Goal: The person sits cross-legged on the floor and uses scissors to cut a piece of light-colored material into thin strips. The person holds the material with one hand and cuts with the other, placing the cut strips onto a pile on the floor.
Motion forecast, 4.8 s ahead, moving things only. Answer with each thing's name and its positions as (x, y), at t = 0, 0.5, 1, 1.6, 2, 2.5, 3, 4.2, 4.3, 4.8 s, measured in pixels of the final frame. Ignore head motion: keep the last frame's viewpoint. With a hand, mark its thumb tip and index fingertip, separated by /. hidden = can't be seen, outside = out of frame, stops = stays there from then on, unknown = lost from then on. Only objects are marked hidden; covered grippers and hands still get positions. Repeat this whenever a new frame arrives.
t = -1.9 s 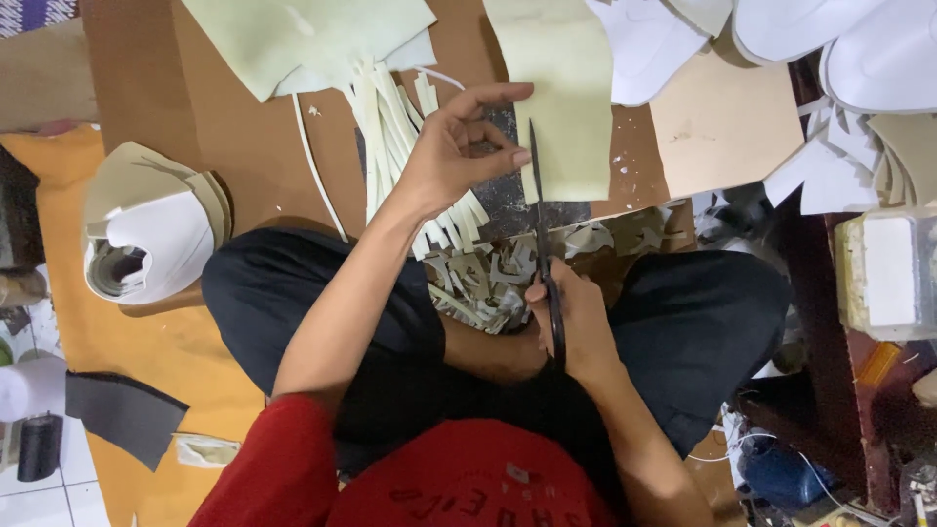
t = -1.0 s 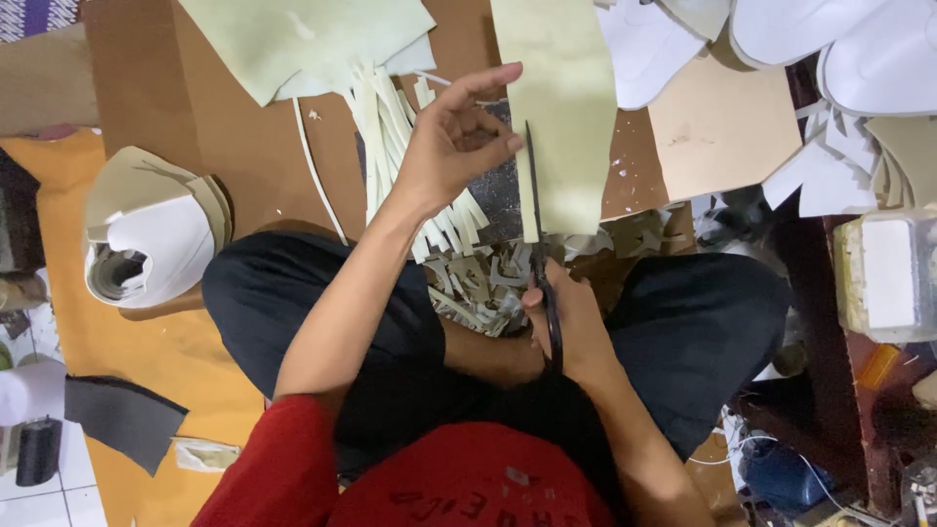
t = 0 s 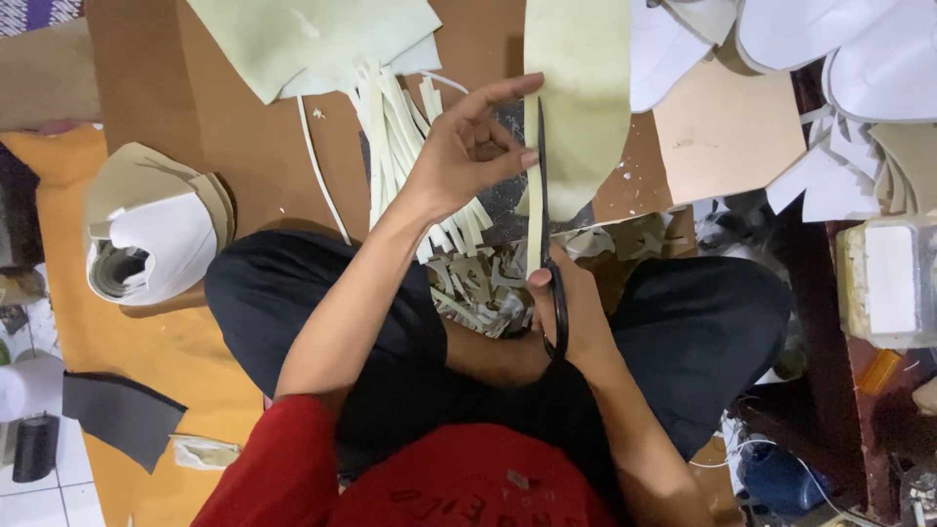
black scissors: (546, 246) (546, 234) (544, 235) (547, 216) (547, 186) (533, 179) (566, 126) (534, 267) (536, 264) (539, 255)
pale green sheet piece: (581, 95) (587, 109) (567, 112) (577, 125) (581, 117) (576, 86) (574, 83) (542, 76) (550, 74) (570, 95)
thin pale strip: (534, 198) (531, 197) (522, 177) (530, 164) (532, 141) (427, 126) hidden hidden hidden hidden
left hand: (536, 157)/(536, 86) (537, 151)/(532, 84) (531, 126)/(520, 55) (532, 144)/(524, 73) (532, 139)/(525, 71) (424, 93)/(425, 44) (537, 175)/(519, 140) (515, 144)/(512, 81) (518, 149)/(517, 89) (532, 149)/(536, 97)
right hand: (535, 272)/(533, 286) (536, 259)/(530, 263) (527, 274)/(535, 278) (534, 248)/(543, 259) (536, 206)/(530, 225) (519, 213)/(529, 221) (551, 175)/(589, 156) (519, 314)/(515, 302) (523, 307)/(522, 297) (527, 294)/(531, 292)

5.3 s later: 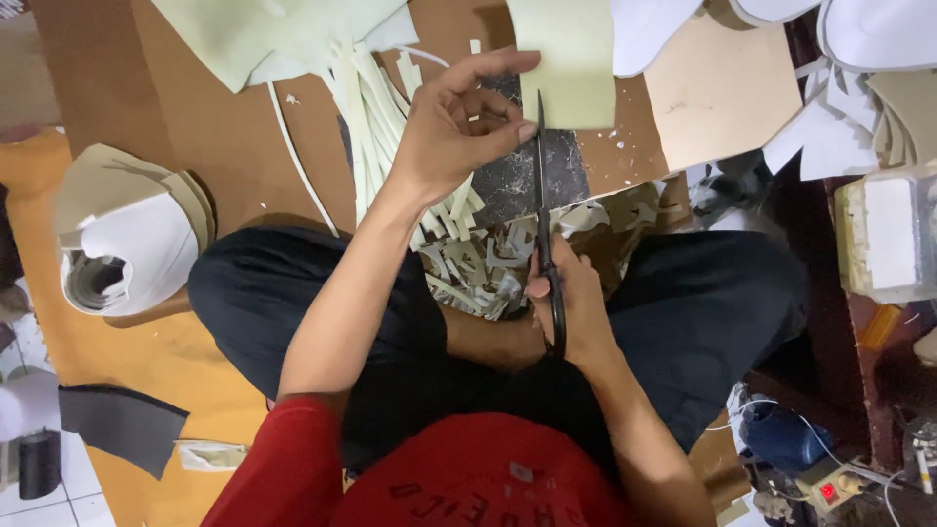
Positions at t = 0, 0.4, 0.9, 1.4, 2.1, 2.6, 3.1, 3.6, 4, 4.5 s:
pale green sheet piece: (567, 62) (557, 68) (562, 78) (567, 88) (562, 94) (568, 91) (578, 91) stops
thin pale strip: hidden hidden hidden (530, 162) (524, 172) (524, 177) (527, 182) (524, 178) (529, 175) (534, 168)
left hand: (531, 128)/(530, 66) (522, 117)/(520, 59) (529, 137)/(527, 62) (534, 143)/(537, 77) (527, 138)/(525, 55) (529, 134)/(526, 66) (531, 131)/(532, 64) (528, 114)/(524, 49) (533, 118)/(515, 28) (533, 112)/(523, 46)
right hand: (539, 283)/(534, 279) (524, 286)/(533, 288) (527, 279)/(533, 289) (540, 283)/(534, 296) (528, 274)/(530, 292) (536, 278)/(528, 290) (537, 262)/(521, 266) (532, 265)/(528, 277) (529, 264)/(538, 268) (535, 252)/(538, 268)

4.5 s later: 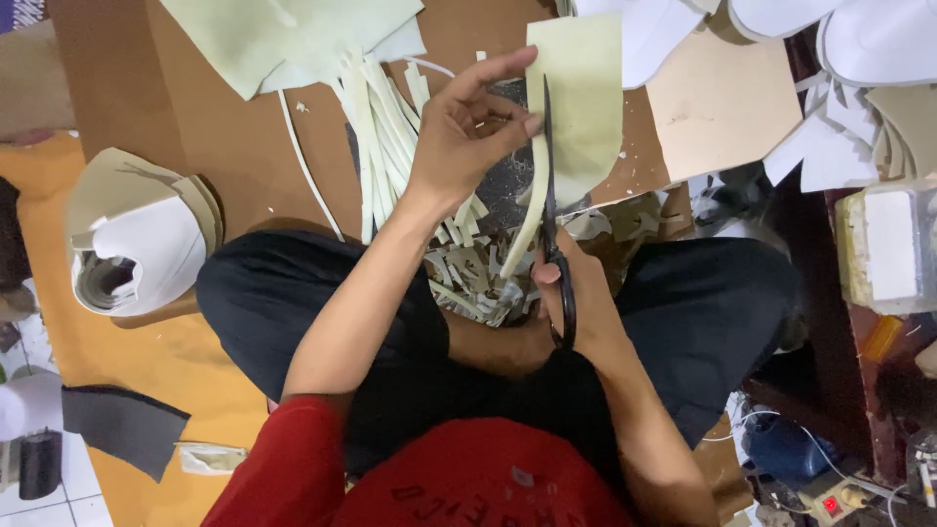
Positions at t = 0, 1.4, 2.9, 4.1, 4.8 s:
black scissors: (550, 222) (543, 178) (522, 122) (773, 118) (661, 124)
pale green sheet piece: (583, 105) (571, 106) (463, 152) (574, 124) (567, 103)
thin pale strip: (539, 176) (519, 161) (429, 88) (505, 104) (505, 104)
left hand: (538, 121)/(529, 58) (529, 121)/(519, 50) (434, 102)/(423, 82) (572, 212)/(579, 173) (543, 155)/(551, 119)
right hand: (540, 257)/(542, 274) (523, 208)/(533, 220) (468, 187)/(530, 172) (630, 126)/(681, 134) (590, 171)/(626, 168)

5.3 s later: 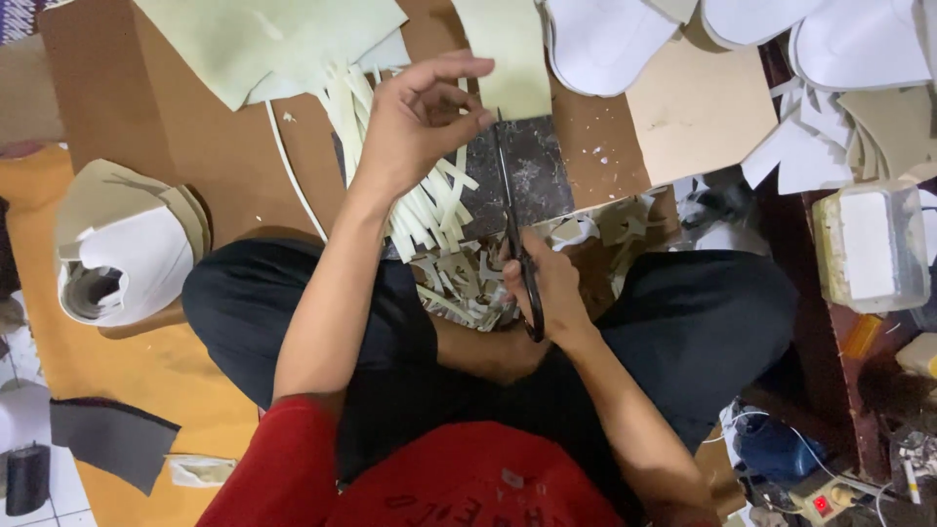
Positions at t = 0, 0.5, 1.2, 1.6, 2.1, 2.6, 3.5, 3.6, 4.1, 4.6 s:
black scissors: (515, 234) (519, 225) (513, 230) (520, 222) (519, 222) (518, 224) (521, 211) stops
pale green sheet piece: (507, 53) (518, 61) (509, 67) (522, 76) (527, 84) (528, 86) (536, 87) (530, 91) (545, 90) (540, 104)
thin pale strip: hidden hidden hidden hidden (507, 149) (504, 163) (505, 170) (501, 170) (515, 162) (508, 166)
left hand: (489, 119)/(489, 70) (498, 131)/(502, 85) (493, 125)/(484, 58) (503, 138)/(492, 57) (501, 131)/(495, 66) (499, 133)/(494, 64) (511, 133)/(498, 64) (506, 125)/(485, 41) (518, 134)/(507, 68) (511, 129)/(498, 59)
right hand: (505, 251)/(503, 259) (511, 244)/(502, 247) (504, 253)/(507, 270) (503, 249)/(519, 268) (512, 244)/(502, 251) (508, 246)/(504, 250) (508, 233)/(512, 255) (502, 241)/(506, 245) (522, 240)/(515, 257) (510, 237)/(519, 258)

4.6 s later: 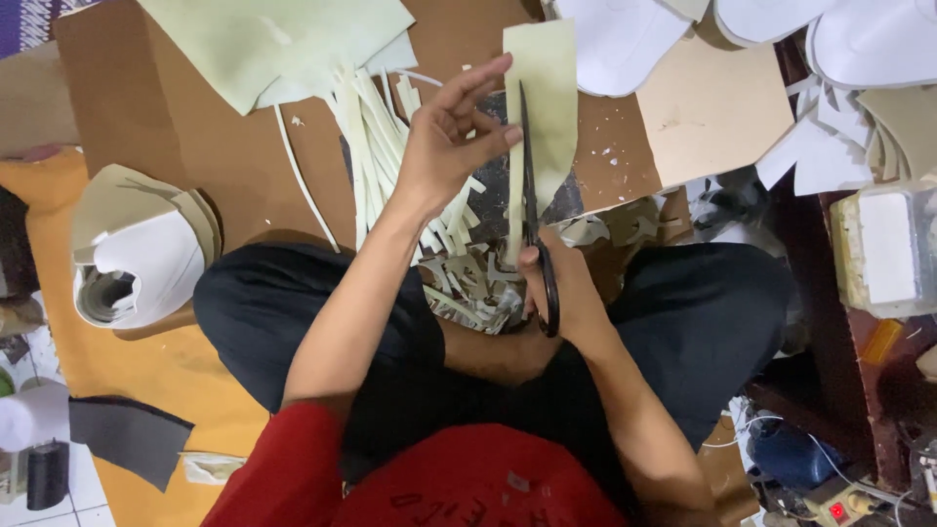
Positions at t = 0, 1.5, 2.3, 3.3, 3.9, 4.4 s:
black scissors: (531, 217) (551, 151) (648, 130) (520, 237) stops
pale green sheet piece: (548, 110) (527, 103) (538, 114) (502, 64) (509, 69) (510, 76)
thin pale strip: (515, 173) (434, 92) hidden hidden hidden hidden
left hand: (518, 136)/(505, 65) (433, 99)/(454, 87) (540, 150)/(532, 134) (495, 142)/(494, 76) (501, 141)/(502, 78) (497, 133)/(492, 63)
right hand: (518, 243)/(527, 264) (534, 183)/(541, 178) (545, 188)/(592, 174) (513, 258)/(506, 261) (519, 264)/(515, 267) (520, 263)/(512, 265)

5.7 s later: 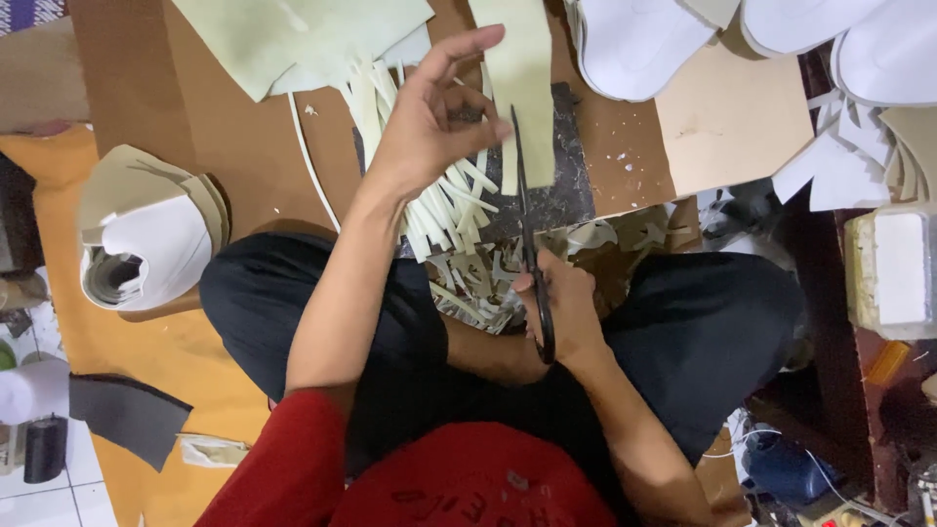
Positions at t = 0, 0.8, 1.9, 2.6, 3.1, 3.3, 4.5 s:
black scissors: (529, 242) (526, 238) (537, 229) (537, 220) (530, 227) (536, 214) (556, 146)
pale green sheet piece: (523, 88) (525, 90) (548, 99) (555, 103) (544, 114) (554, 113) (562, 81)
thin pale strip: (508, 161) (507, 175) (525, 190) (527, 173) (516, 173) (524, 170) (448, 96)
left hand: (512, 129)/(498, 40) (508, 126)/(496, 38) (525, 147)/(524, 62) (527, 136)/(520, 62) (522, 126)/(510, 49) (531, 136)/(521, 51) (447, 75)/(437, 10)
right hand: (514, 270)/(526, 288) (518, 276)/(533, 287) (528, 265)/(512, 221) (534, 253)/(519, 255) (515, 251)/(522, 267) (527, 245)/(522, 252) (536, 162)/(553, 187)

